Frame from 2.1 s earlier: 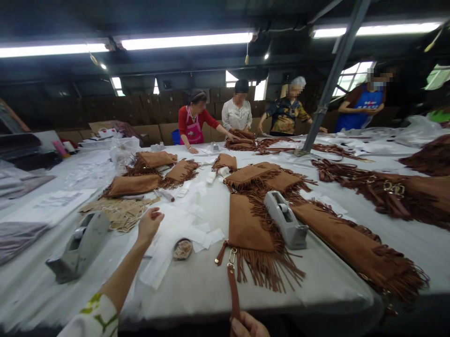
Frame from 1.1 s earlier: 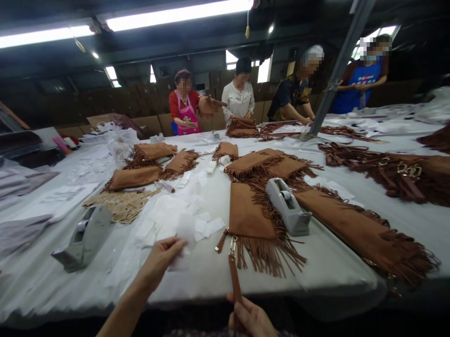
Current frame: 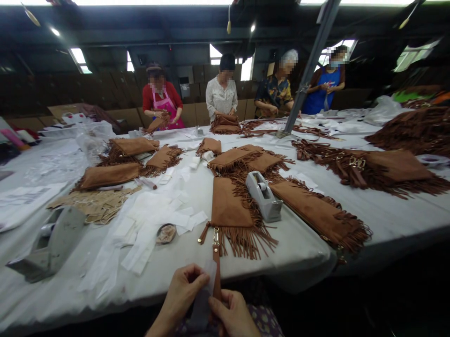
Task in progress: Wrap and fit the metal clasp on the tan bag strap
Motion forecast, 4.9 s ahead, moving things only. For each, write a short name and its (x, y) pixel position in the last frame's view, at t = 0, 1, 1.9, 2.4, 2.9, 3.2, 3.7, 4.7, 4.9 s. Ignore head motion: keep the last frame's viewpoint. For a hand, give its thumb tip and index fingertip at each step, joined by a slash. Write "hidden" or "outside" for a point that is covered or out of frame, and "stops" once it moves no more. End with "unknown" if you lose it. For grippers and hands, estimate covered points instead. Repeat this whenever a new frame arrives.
tan strap with metal clasp: (217, 274) (217, 265) (210, 263) (207, 269) (204, 280) (203, 280) (203, 278) stops
clear plastic sleeve: (204, 290) (206, 302) (197, 313) (192, 316) (194, 303) (194, 303) (193, 301) (195, 296) (198, 295)
left hand: (209, 273)/(204, 281) (201, 304)/(196, 308) (206, 290)/(207, 299) (198, 296)/(196, 310) (214, 252)/(214, 266) (213, 255)/(216, 265) (211, 265)/(212, 268) (215, 253)/(214, 260) (218, 248)/(217, 254)
right hand: (208, 294)/(207, 304) (211, 273)/(211, 285) (205, 269)/(208, 283) (208, 237)/(211, 243) (209, 241)/(211, 244) (210, 241)/(211, 245) (210, 241)/(211, 245) (215, 236)/(220, 233) (217, 234)/(219, 235)

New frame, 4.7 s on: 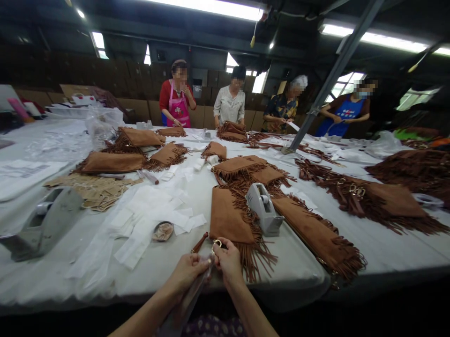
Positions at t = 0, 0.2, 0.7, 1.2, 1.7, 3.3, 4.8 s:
tan strap with metal clasp: (199, 281) (201, 282) (203, 283) (203, 289) (204, 288) (213, 253) (203, 247)
clear plastic sleeve: (188, 301) (191, 300) (199, 297) (200, 304) (201, 304) (210, 252) (200, 252)
left hand: (214, 259)/(210, 266) (217, 254)/(214, 261) (217, 249)/(213, 255) (215, 261)/(213, 267) (216, 264)/(210, 268) (219, 250)/(218, 251) (202, 247)/(205, 262)
right hand: (215, 242)/(218, 239) (217, 240)/(217, 242) (222, 241)/(217, 249) (215, 247)/(212, 250) (214, 251)/(213, 254) (209, 261)/(212, 261) (199, 245)/(203, 251)

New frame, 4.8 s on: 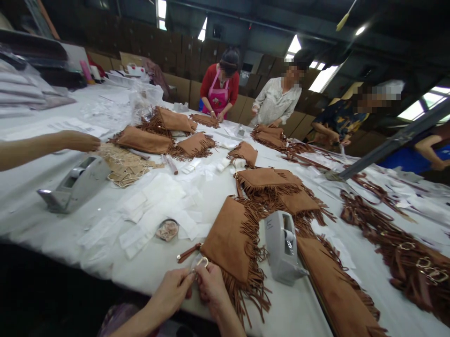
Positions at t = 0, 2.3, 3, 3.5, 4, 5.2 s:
right hand: (196, 264)/(198, 271) (201, 264)/(200, 278) (200, 265)/(198, 282) (200, 264)/(198, 279) stops

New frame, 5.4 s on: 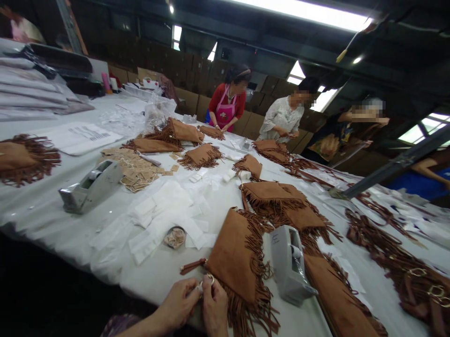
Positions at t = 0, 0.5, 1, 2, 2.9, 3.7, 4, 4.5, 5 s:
right hand: (206, 276)/(202, 289) (207, 276)/(202, 289) (207, 277)/(203, 289) (211, 278)/(212, 291) (208, 273)/(210, 274) (208, 278)/(207, 278) stops

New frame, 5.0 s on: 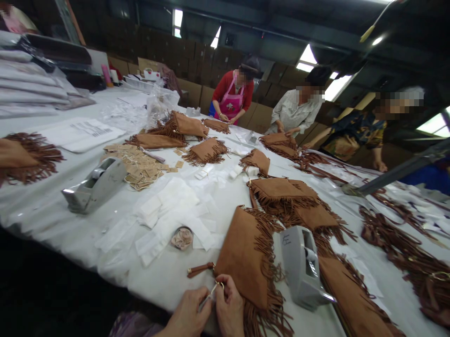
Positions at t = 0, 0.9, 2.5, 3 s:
left hand: (213, 294)/(210, 309) (215, 293)/(210, 306) (216, 306)/(210, 310) (217, 304)/(210, 310)
right hand: (219, 285)/(216, 282) (230, 278)/(225, 276) unknown

